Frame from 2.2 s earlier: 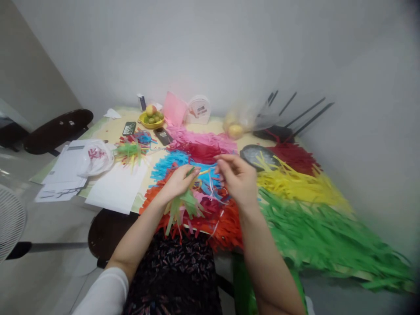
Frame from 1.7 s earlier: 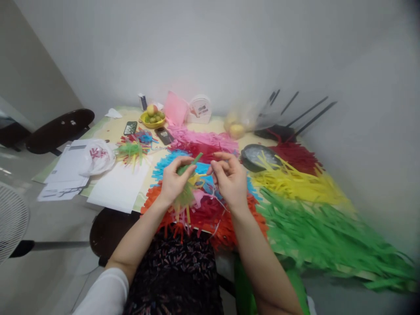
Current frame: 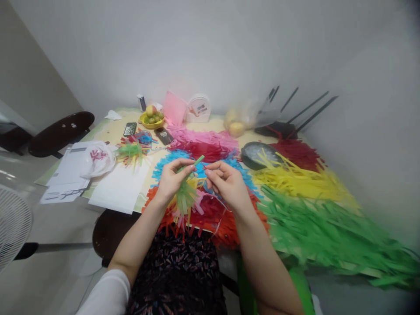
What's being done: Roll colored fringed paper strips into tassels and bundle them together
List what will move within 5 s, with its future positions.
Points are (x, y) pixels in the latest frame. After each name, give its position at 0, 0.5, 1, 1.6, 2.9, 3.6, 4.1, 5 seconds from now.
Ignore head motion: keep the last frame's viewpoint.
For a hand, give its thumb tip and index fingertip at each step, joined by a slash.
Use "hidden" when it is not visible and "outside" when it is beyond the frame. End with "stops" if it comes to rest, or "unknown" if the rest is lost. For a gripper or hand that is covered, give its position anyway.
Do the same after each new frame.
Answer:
green, yellow and pink paper tassel bunch: (186, 194) (188, 199) (187, 203) (187, 197) (187, 197) (187, 197) hidden hidden
multicolored paper tassel bunch: (135, 149) (135, 149) (135, 149) (133, 144) (137, 140) (143, 139) (158, 191) (169, 205)
thin white ribbon: (219, 203) (221, 186) (208, 179) (196, 172) (196, 169) (204, 172) (206, 181) (211, 206)
left hand: (196, 167)/(196, 164) (202, 177)/(204, 176) (188, 177)/(191, 175) (142, 154)/(144, 147) (152, 143)/(154, 140) (144, 129)/(143, 127) (178, 169)/(177, 165) (186, 177)/(185, 174)
right hand: (204, 170)/(206, 172) (236, 154)/(241, 157) unknown

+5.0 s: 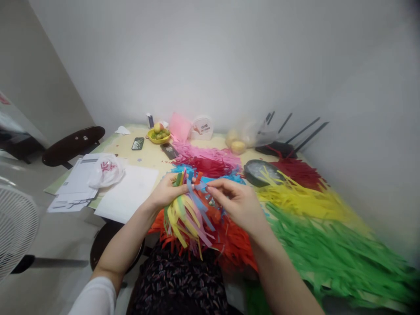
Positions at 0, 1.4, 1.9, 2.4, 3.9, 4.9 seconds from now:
multicolored paper tassel bunch: (187, 210) (193, 213) (185, 200) (185, 200) (182, 198) (178, 203)
thin white ribbon: (220, 217) (224, 225) (228, 168) (225, 228) (261, 172) hidden
left hand: (197, 188)/(194, 186) (206, 195)/(197, 195) (190, 174)/(188, 171) (191, 179)/(188, 172) (180, 173)/(179, 173) (181, 179)/(181, 182)
right hand: (208, 188)/(204, 190) (210, 190)/(205, 185) (295, 154)/(299, 159) (204, 180)/(200, 178) (315, 153)/(317, 160) (180, 192)/(179, 193)

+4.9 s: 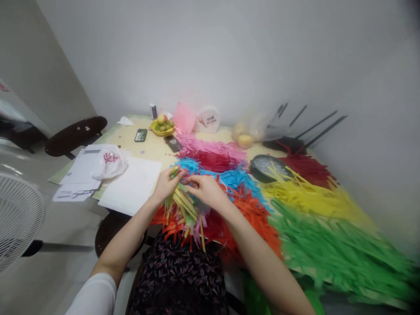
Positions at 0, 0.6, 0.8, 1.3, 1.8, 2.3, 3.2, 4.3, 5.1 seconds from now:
multicolored paper tassel bunch: (183, 197) (177, 193) (172, 191) (176, 190) (174, 203) (168, 198) (175, 194) (180, 186) (182, 206)
thin white ribbon: hidden hidden (204, 177) (209, 168) (203, 183) (204, 184) hidden hidden hidden
left hand: (186, 172)/(185, 176) (175, 169)/(177, 177) (172, 170)/(171, 176) (175, 169)/(176, 165) (181, 185)/(184, 185) (173, 179)/(172, 180) (183, 181)/(187, 174) (189, 189)/(197, 182) (193, 189)/(192, 188)
right hand: (185, 186)/(183, 187) (196, 172)/(196, 179) (203, 167)/(201, 172) (218, 166)/(219, 167) (203, 177)/(201, 176) (204, 180)/(201, 180) (197, 187)/(200, 190) (198, 183)/(199, 175) (195, 175)/(194, 177)

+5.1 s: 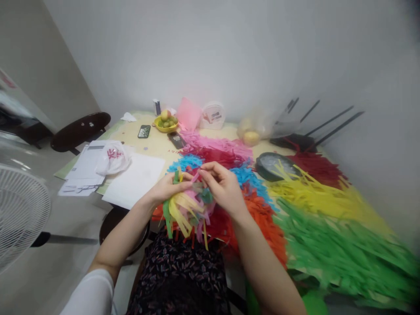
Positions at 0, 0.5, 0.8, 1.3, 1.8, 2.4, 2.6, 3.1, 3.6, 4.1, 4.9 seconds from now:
multicolored paper tassel bunch: (185, 203) (185, 199) (187, 201) (185, 202) (176, 188) (186, 206) (186, 206) (184, 187) (189, 203) (191, 204) (191, 210)
thin white ribbon: hidden hidden hidden hidden (233, 173) (215, 171) (210, 170) (197, 169) (201, 173) (203, 174) hidden
left hand: (196, 186)/(196, 184) (190, 176)/(190, 171) (193, 179)/(195, 175) (200, 188)/(202, 185) (181, 171)/(180, 163) (198, 185)/(192, 184) (197, 183)/(196, 187) (183, 169)/(186, 164) (195, 176)/(192, 171) (197, 177)/(195, 172) (202, 189)/(202, 180)
right hand: (199, 172)/(197, 174) (202, 181)/(200, 184) (202, 181)/(201, 186) (202, 178)/(200, 177) (264, 154)/(268, 157) (195, 174)/(191, 172) (195, 175)/(192, 177) (204, 168)/(204, 171) (201, 180)/(203, 186) (201, 181)/(204, 187) (197, 178)/(191, 175)

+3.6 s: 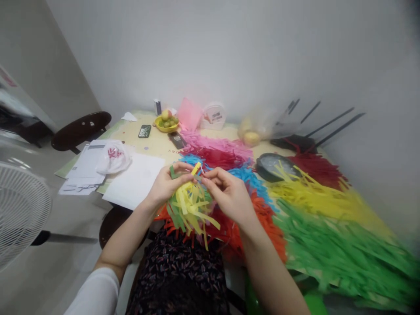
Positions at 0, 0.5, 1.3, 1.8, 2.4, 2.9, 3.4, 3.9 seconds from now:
thin white ribbon: (202, 173) (204, 174) hidden hidden (194, 170) (195, 171) (198, 171) (200, 173)
left hand: (196, 176)/(193, 171) (198, 177)/(197, 172) (203, 189)/(203, 180) (184, 178)/(189, 180) (184, 173)/(181, 170) (188, 173)/(184, 172) stops
right hand: (202, 180)/(204, 185) (203, 180)/(205, 187) (198, 177)/(193, 175) (197, 174)/(192, 174) (197, 176)/(196, 178) (197, 179)/(194, 182) (198, 180)/(195, 181) (196, 182)/(199, 187)

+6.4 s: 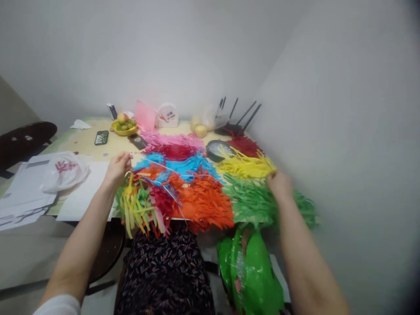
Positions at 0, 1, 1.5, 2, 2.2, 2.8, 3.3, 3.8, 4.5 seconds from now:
multicolored paper tassel bunch: (143, 201) (131, 205) (132, 204) (137, 195) (130, 191) (134, 195) (129, 219) (130, 245) (129, 227)
thin white ribbon: (171, 170) (152, 176) (149, 177) (149, 161) (150, 157) (153, 152) (152, 172) (140, 176) (170, 204)
left hand: (130, 152)/(131, 159) (118, 152)/(118, 158) (108, 151)/(108, 156) (105, 134)/(105, 141) (108, 129)/(107, 138) (108, 144)/(108, 151) (105, 161)/(112, 166) (138, 177)/(139, 186) (142, 221)/(143, 217)

